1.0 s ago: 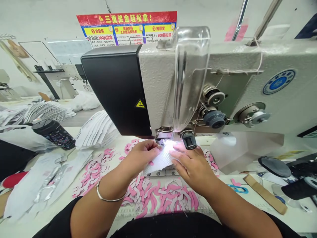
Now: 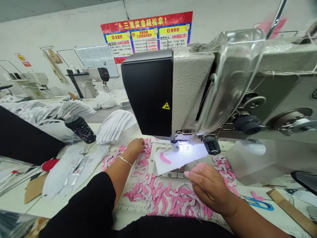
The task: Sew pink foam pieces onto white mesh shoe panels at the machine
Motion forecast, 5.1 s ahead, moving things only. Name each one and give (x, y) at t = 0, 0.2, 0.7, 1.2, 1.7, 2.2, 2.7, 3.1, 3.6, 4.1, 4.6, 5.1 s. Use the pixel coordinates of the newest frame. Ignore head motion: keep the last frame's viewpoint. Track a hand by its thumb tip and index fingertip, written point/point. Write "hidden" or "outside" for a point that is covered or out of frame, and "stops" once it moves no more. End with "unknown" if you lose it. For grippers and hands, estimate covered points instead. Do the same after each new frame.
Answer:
white mesh shoe panel: (179, 156) (179, 156) (179, 156) (181, 161) (178, 163) (178, 163) (177, 164) (176, 164) (176, 165) (180, 165) stops
curved pink foam piece: hidden hidden (178, 184) (174, 157) (179, 157) (180, 158) (179, 157) (179, 157) (179, 157) (182, 155) stops
left hand: (147, 144)/(145, 141) (147, 145)/(145, 143) (163, 181)/(171, 185) (176, 156)/(173, 158) (178, 153)/(174, 154) (179, 154)/(173, 156) (179, 151)/(172, 155) (177, 152)/(173, 154) (179, 153)/(176, 151) stops
right hand: (195, 181)/(185, 175) (193, 180)/(184, 174) (183, 182)/(183, 188) (191, 165)/(186, 158) (193, 163)/(187, 157) (193, 164)/(186, 159) (191, 163)/(182, 158) (191, 162)/(182, 156) (192, 161)/(183, 157) (193, 156)/(184, 155) (194, 156)/(184, 155) (194, 159)/(187, 152)

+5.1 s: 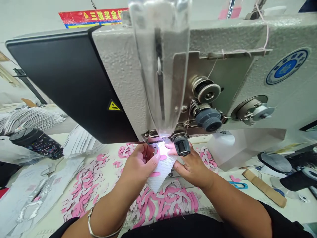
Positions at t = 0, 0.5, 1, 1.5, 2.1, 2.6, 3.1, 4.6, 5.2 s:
white mesh shoe panel: (161, 170) (162, 170) (163, 168) (160, 169) (160, 169) (159, 171) (158, 170) (159, 167) (156, 163)
curved pink foam piece: (162, 158) (164, 158) (163, 158) (163, 158) (162, 159) (161, 159) (161, 157) (160, 154) (162, 149)
right hand: (174, 160)/(166, 153) (174, 159)/(165, 152) (173, 166)/(167, 156) (169, 157)/(168, 156) (170, 172)/(163, 158) (173, 162)/(162, 159) (172, 159)/(161, 158) (172, 157)/(164, 155) (172, 157)/(162, 153)

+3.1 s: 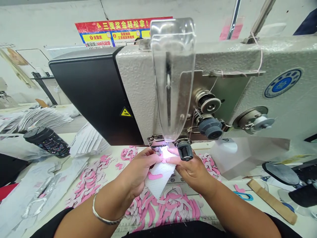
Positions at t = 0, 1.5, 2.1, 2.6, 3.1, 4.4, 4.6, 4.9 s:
white mesh shoe panel: (161, 174) (161, 171) (159, 166) (158, 159) (159, 161) (160, 156) (154, 166) (166, 176)
curved pink foam piece: (164, 161) (163, 158) (165, 153) hidden hidden hidden (158, 159) (147, 165)
left hand: (163, 159)/(161, 156) (164, 159)/(159, 159) (160, 155)/(156, 154) (153, 159)/(153, 160) (154, 156)/(154, 161) (151, 151)/(147, 156) (152, 185)/(152, 178) (134, 174)/(141, 177)
right hand: (175, 163)/(164, 162) (175, 161)/(167, 159) (175, 162)/(165, 156) (173, 170)/(163, 161) (173, 170)/(163, 159) (177, 165)/(168, 161) (181, 161)/(172, 163) (189, 166)/(188, 175)

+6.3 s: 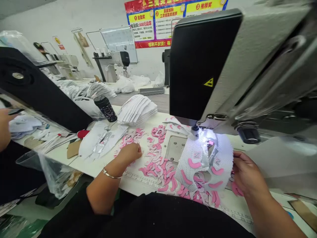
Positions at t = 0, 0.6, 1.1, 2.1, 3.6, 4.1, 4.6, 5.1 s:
white mesh shoe panel: (214, 156) (217, 150) (217, 150) (198, 158) (197, 155) stops
curved pink foam piece: hidden (202, 175) (201, 171) (199, 144) (200, 141) (200, 142) (199, 142) (199, 139)
left hand: (140, 155)/(138, 154) (195, 182)/(203, 186) (198, 175)/(199, 168) (198, 141)/(193, 142) (203, 137)/(201, 137) (203, 136)/(200, 135) (203, 138)/(200, 134) (201, 137)/(195, 135)

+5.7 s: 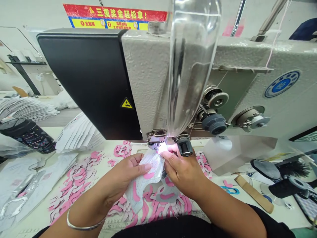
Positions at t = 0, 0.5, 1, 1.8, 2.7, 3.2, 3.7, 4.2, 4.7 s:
white mesh shoe panel: (155, 173) (153, 169) (155, 168) (154, 170) (155, 170) (154, 170) (143, 173) (155, 175) (155, 175)
curved pink foam piece: (149, 176) (142, 168) (142, 167) hidden hidden hidden hidden hidden hidden
left hand: (154, 165)/(157, 161) (145, 159)/(142, 158) (145, 157)/(142, 156) (145, 161)/(144, 151) (142, 164)/(149, 155) (144, 165)/(149, 156) (146, 164)/(142, 167) (156, 161)/(157, 158) (156, 162)/(155, 161)
right hand: (167, 161)/(161, 154) (164, 164)/(160, 154) (169, 157)/(161, 152) (159, 170)/(159, 155) (162, 169)/(159, 155) (162, 168)/(159, 154) (187, 148)/(184, 145) (191, 154)/(193, 150) (191, 150)/(192, 149)

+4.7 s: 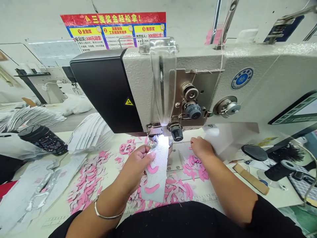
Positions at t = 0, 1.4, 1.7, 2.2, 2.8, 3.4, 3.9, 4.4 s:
white mesh shoe panel: (157, 164) (160, 166) (158, 167) (149, 165) (153, 160) (154, 156) stops
left hand: (157, 152)/(156, 152) (161, 153)/(160, 155) (161, 148)/(157, 157) (160, 148)/(156, 150) (160, 146)/(159, 147) stops
right hand: (190, 143)/(191, 143) (165, 146)/(168, 148) (165, 146)/(168, 149) (167, 154)/(161, 150) (169, 153)/(160, 147) (168, 151)/(163, 151) (170, 150)/(166, 153) (170, 150)/(165, 152)

